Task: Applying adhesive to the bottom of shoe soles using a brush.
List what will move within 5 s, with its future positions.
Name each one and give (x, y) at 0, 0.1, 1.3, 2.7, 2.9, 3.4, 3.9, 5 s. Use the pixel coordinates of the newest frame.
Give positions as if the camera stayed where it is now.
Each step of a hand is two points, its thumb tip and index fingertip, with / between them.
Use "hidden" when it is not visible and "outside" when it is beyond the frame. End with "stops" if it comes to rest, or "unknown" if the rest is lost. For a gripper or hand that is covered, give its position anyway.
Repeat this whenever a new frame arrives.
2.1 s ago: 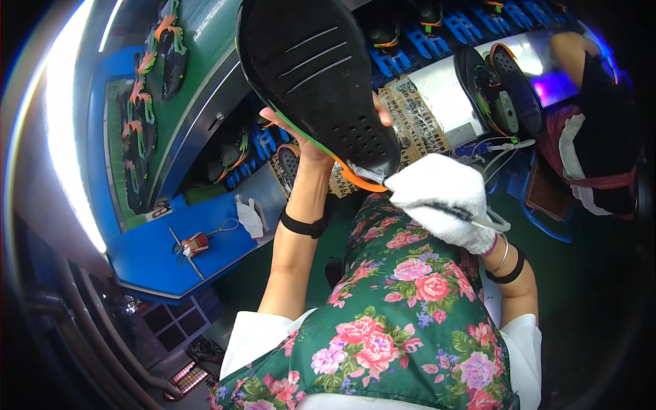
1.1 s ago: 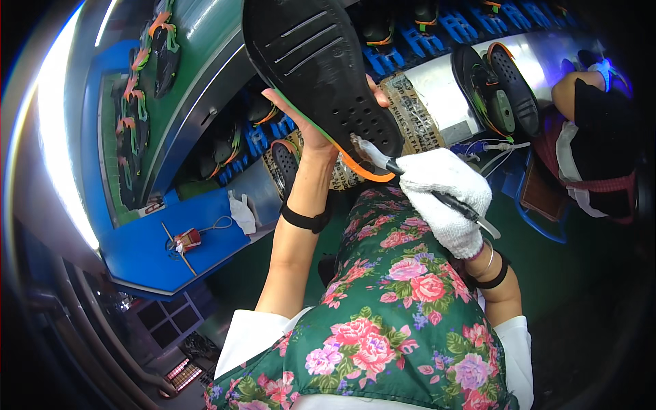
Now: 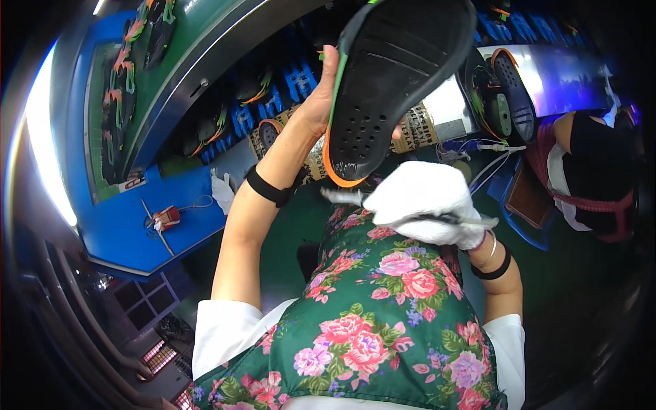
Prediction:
adhesive brush: (395, 208) (396, 184) (444, 156) (405, 129) (422, 111) (396, 167) (414, 166) (403, 180)
black sole with orange and green rim: (387, 82) (388, 81) (388, 111) (382, 87) (371, 80) (357, 53) (350, 62) (422, 84)
left hand: (303, 47)/(407, 76) (324, 45)/(407, 83) (330, 104)/(384, 95) (336, 95)/(405, 92) (327, 79)/(402, 67) (309, 62)/(409, 43) (297, 64)/(389, 41) (360, 69)/(407, 81)
right hand: (391, 226)/(382, 217) (390, 201)/(379, 195) (431, 156)/(429, 148) (398, 142)/(381, 129) (415, 135)/(407, 119) (388, 189)/(378, 180) (403, 177)/(401, 170) (400, 200)/(385, 196)

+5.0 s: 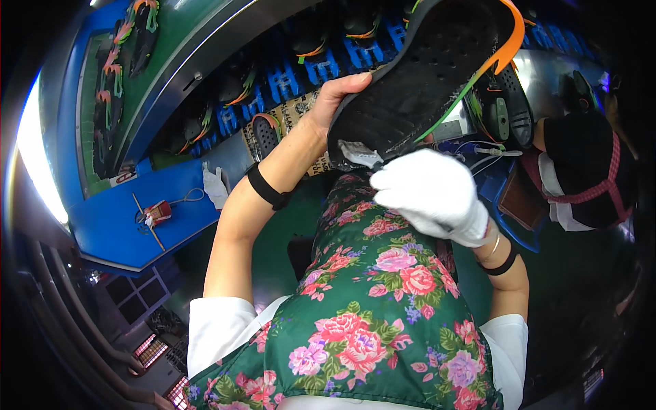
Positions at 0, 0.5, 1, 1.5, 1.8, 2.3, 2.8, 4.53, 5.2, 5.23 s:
adhesive brush: (400, 182) (424, 155) (453, 130) (424, 127) (435, 128) (440, 138) (421, 127) (416, 88) (434, 115) (435, 115)
black sole with orange and green rim: (420, 87) (389, 89) (317, 72) outside outside outside outside outside outside outside
left hand: (360, 70)/(405, 83) (345, 83)/(402, 96) (253, 110)/(351, 63) (190, 12)/outside outside unknown
right hand: (396, 201)/(382, 197) (414, 161)/(410, 151) (449, 140)/(452, 138) (417, 135)/(417, 119) (426, 130)/(426, 117) (437, 138)/(438, 127) (418, 129)/(417, 119) (427, 89)/(421, 70) (434, 115)/(433, 100) (435, 114)/(433, 100)

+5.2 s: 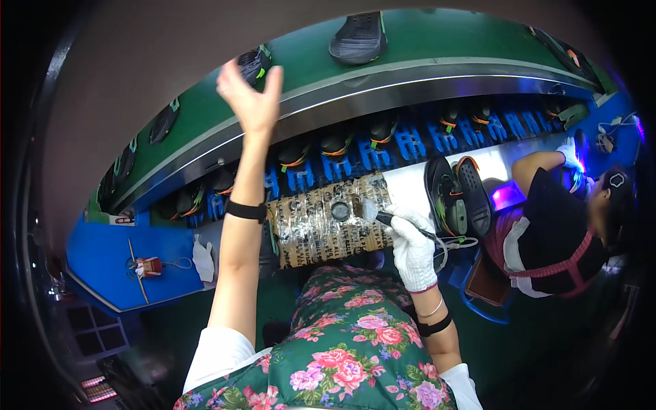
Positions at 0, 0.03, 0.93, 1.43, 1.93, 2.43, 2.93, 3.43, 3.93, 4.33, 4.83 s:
adhesive brush: (398, 222) (399, 223) (392, 229) (406, 226) (408, 203) (385, 235) (395, 235) (369, 257) (377, 252) (373, 267) (380, 271)
black sole with orange and green rim: (359, 38) (359, 38) (329, 240) (374, 253) (380, 232) (372, 227) (364, 228) (350, 211) (355, 207) (349, 201) (346, 197)
left hand: (280, 70)/(226, 51) (301, 70)/(257, 44) (292, 162)/(306, 163) (329, 224)/(394, 236) (329, 218)/(385, 209) (311, 218)/(369, 208) (311, 219)/(373, 212) (316, 215)/(362, 214) (295, 196)/(373, 204) (286, 195)/(371, 200) (273, 194)/(362, 191)
right hand: (398, 222)/(398, 212) (399, 222)/(398, 211) (395, 242)/(393, 231) (401, 237)/(400, 225) (400, 226)/(395, 203) (385, 252)/(377, 233) (389, 256)/(384, 239) (370, 271)/(362, 259) (374, 270)/(369, 263) (370, 279)/(366, 275) (375, 283)/(369, 276)

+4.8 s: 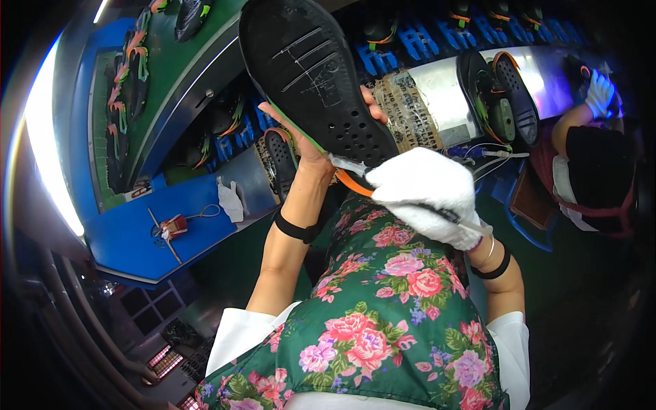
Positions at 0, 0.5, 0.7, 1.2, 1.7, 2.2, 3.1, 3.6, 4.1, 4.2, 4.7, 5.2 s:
adhesive brush: (392, 187) (396, 189) (405, 188) (396, 190) (413, 170) (408, 176) (400, 196) (449, 144) (453, 163) (451, 153) (443, 78) (432, 74)
black sole with orange and green rim: (320, 90) (315, 83) (317, 79) (320, 76) (326, 77) (350, 80) (399, 99) (384, 122) (382, 102) (376, 102) (396, 106) (396, 110)
left hand: (251, 113)/(356, 84) (246, 107)/(360, 85) (245, 103)/(360, 81) (242, 97)/(360, 66) (248, 92)/(366, 64) (264, 65)/(379, 51) (354, 52)/(407, 88) (360, 109)/(391, 114) (330, 101)/(381, 93) (320, 117)/(369, 105) (347, 106)/(415, 99) (361, 114)/(407, 111)
right hand: (388, 203)/(376, 194) (394, 202)/(386, 194) (400, 200)/(393, 190) (393, 208)/(383, 199) (409, 184)/(409, 173) (406, 193)/(400, 186) (399, 210)/(382, 203) (430, 149)/(429, 133) (428, 162)/(429, 145) (434, 162)/(436, 141) (446, 107)/(429, 75) (434, 113)/(420, 75)

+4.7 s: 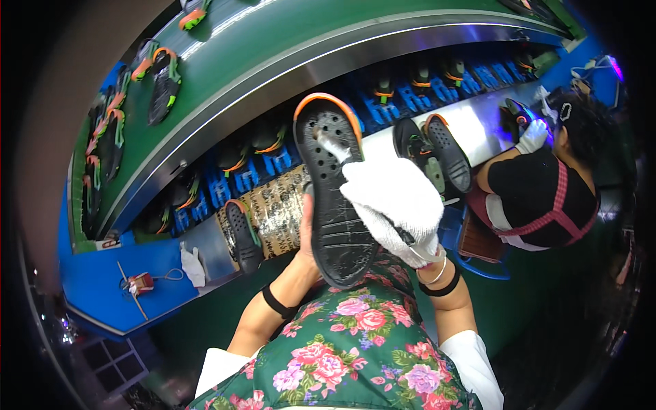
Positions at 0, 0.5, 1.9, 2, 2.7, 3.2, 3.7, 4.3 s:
adhesive brush: (361, 182) (354, 179) (336, 233) (337, 249) (350, 254) (344, 250) (345, 259) (388, 158)
black sole with orange and green rim: (334, 190) (335, 192) (296, 153) (294, 157) (309, 156) (343, 172) (343, 168) (337, 193)
left hand: (296, 193)/(350, 182) (307, 198)/(344, 190) (262, 162)/(331, 137) (262, 161)/(329, 137) (258, 159)/(330, 136) (285, 161)/(339, 159) (292, 158)/(334, 156) (305, 186)/(353, 189)
right hand: (364, 201)/(349, 184) (357, 205)/(344, 184) (336, 249)/(322, 244) (335, 263)/(324, 257) (339, 266)/(337, 262) (344, 270)/(334, 265) (341, 270)/(336, 266) (384, 161)/(375, 154)

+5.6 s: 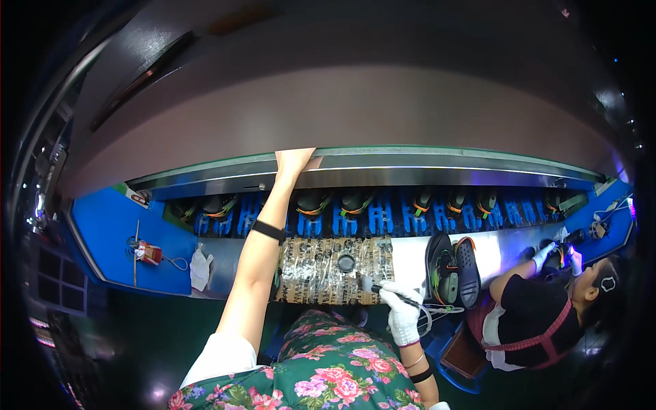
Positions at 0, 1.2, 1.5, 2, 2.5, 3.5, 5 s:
adhesive brush: (392, 293) (341, 281) (336, 292) (364, 294) (373, 293) (376, 303) (414, 278)
black sole with orange and green rim: hidden (279, 251) (314, 243) (351, 257) (359, 274) (355, 258) (365, 267)
left hand: (323, 135)/(307, 124) (270, 274)/(275, 269) (286, 274)/(311, 263) (296, 269)/(342, 263) (309, 278)/(354, 279) (291, 278)/(348, 270) (319, 278)/(362, 272)
right hand: (382, 296)/(385, 286) (339, 294)/(328, 285) (346, 320)/(326, 305) (361, 304)/(355, 289) (371, 299)/(366, 287) (387, 328)/(372, 317) (416, 277)/(417, 271)

